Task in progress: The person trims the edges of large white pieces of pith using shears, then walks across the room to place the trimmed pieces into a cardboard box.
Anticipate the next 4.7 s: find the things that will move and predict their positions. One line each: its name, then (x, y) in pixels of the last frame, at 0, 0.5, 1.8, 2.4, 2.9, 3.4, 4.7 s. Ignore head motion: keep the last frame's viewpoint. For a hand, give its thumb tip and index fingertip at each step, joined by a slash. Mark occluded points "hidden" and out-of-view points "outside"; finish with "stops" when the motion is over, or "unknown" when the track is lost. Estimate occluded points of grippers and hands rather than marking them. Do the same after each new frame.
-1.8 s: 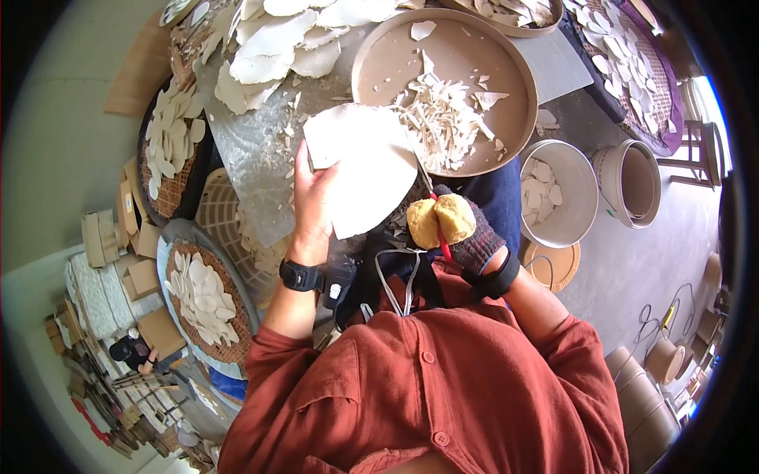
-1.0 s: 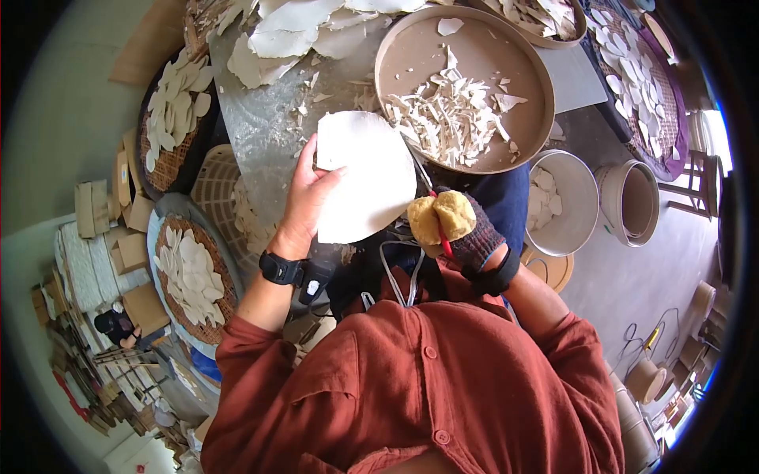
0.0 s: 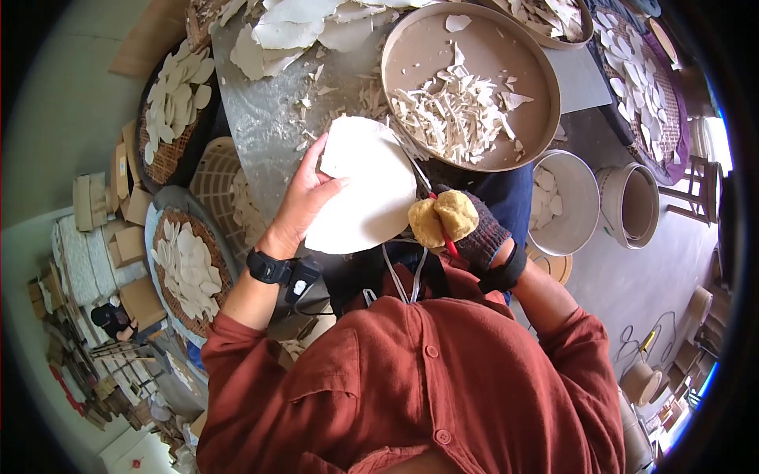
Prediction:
large white pith slice: (363, 185) (362, 196) (327, 192) (321, 199) (302, 204) (300, 206) hidden
red shears with yellow padded handles: (438, 209) (440, 209) (417, 192) (416, 200) (421, 214) (424, 211) (479, 97)
left hand: (348, 181)/(331, 137) (348, 199)/(332, 144) (321, 222)/(311, 200) (300, 218)/(290, 194) (278, 220)/(279, 191) (271, 222)/(275, 193) (367, 258)/(372, 235)
right hand: (428, 234)/(426, 211) (429, 216)/(422, 209) (390, 213)/(388, 198) (398, 212)/(388, 213) (411, 220)/(393, 235) (406, 227)/(391, 224) (492, 108)/(495, 80)

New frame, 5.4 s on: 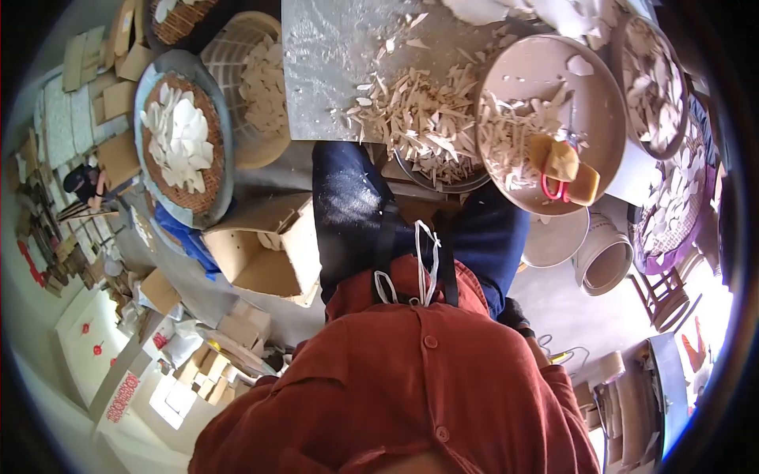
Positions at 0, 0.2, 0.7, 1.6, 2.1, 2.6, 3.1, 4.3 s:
left hand: (312, 333)/(315, 330) (298, 348)/(301, 343) (338, 391)/(339, 384) (294, 466)/(305, 458) (286, 453)/(290, 441) (229, 431)/(232, 418) (183, 399)/(186, 390) (127, 337)/(131, 331)
right hand: (493, 306)/(497, 305) (507, 311)/(503, 313) (521, 291)/(519, 285) (383, 342)/(390, 342) (319, 339)/(326, 338) (253, 346)/(259, 342) (178, 329)/(180, 324) (133, 293)/(135, 292)

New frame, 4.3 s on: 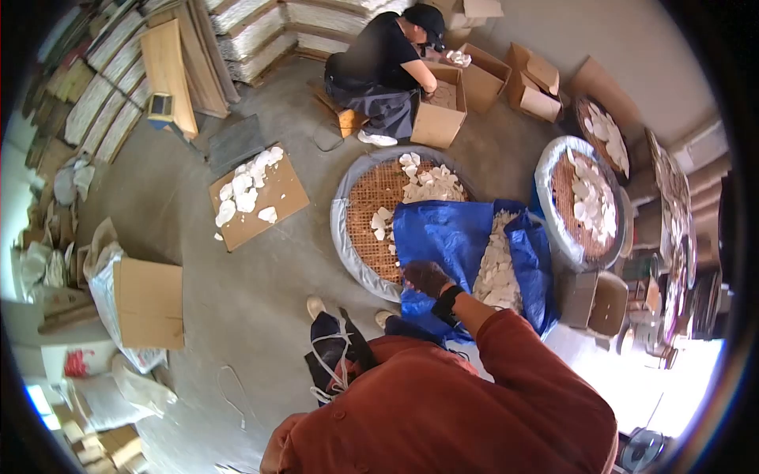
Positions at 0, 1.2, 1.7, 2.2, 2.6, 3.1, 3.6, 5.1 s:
left hand: (309, 425)/(315, 396) (389, 80)/(394, 85) (419, 28)/(420, 32) (456, 67)/(455, 73) (475, 92)/(473, 98) (460, 113)/(457, 123) (444, 113)/(447, 118) (445, 109)/(444, 114)
right hand: (406, 274)/(407, 276) (439, 213)/(435, 218) (480, 172)/(477, 177) (530, 94)/(530, 96) (491, 54)/(492, 57) (455, 68)/(448, 65) (440, 71)/(441, 71) (438, 68)/(437, 66)

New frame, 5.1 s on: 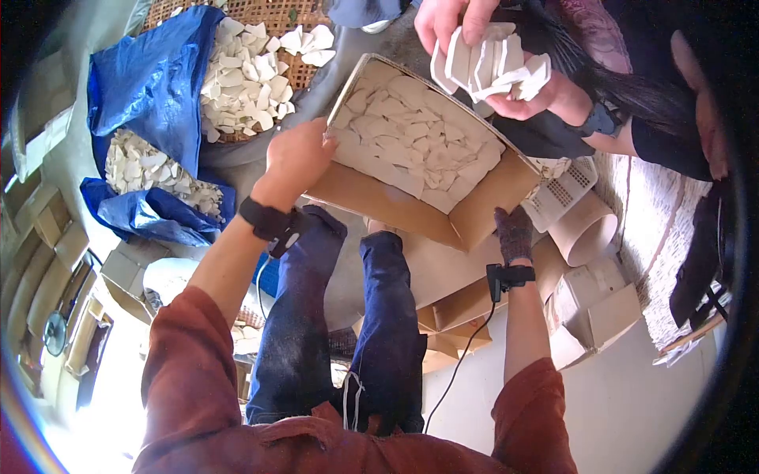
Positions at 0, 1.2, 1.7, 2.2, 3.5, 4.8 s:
open cardboard box of layered pith slices: (419, 154) (378, 160) stops
left hand: (329, 140)/(320, 135) (281, 384)/(272, 362) (250, 370)/(245, 350) (278, 356)/(259, 317) (292, 354)/(271, 313) (239, 360)/(237, 328)
right hand: (502, 205)/(507, 205) (368, 365)/(371, 341) (312, 247)/(312, 240) (387, 167)/(392, 167) (359, 161)/(358, 153) (330, 306)/(336, 287)

